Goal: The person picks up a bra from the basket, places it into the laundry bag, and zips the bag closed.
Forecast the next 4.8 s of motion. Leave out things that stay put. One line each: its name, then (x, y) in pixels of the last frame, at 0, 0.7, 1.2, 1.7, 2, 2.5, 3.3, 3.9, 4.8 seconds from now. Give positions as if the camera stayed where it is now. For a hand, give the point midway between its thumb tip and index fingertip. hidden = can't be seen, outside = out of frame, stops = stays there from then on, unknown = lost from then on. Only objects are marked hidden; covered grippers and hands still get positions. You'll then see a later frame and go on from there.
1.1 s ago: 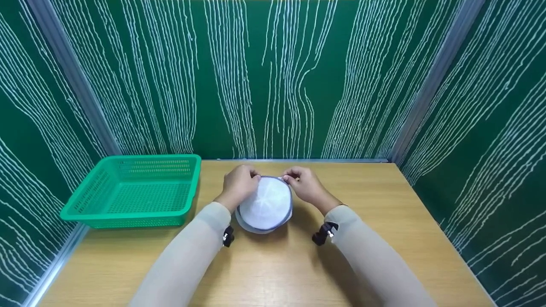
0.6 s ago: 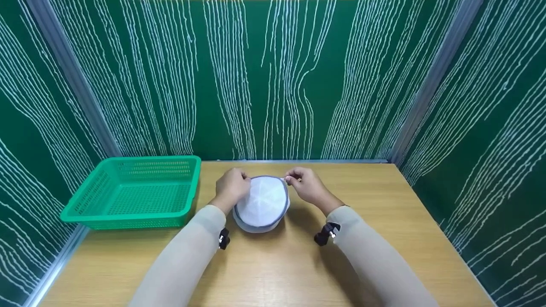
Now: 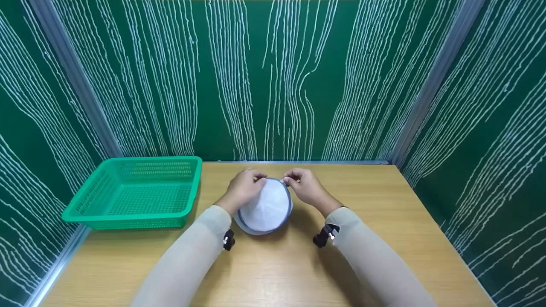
left hand: (277, 176) (281, 177) (266, 177) (258, 179) (259, 178) (281, 175) (272, 179) (261, 179) unknown

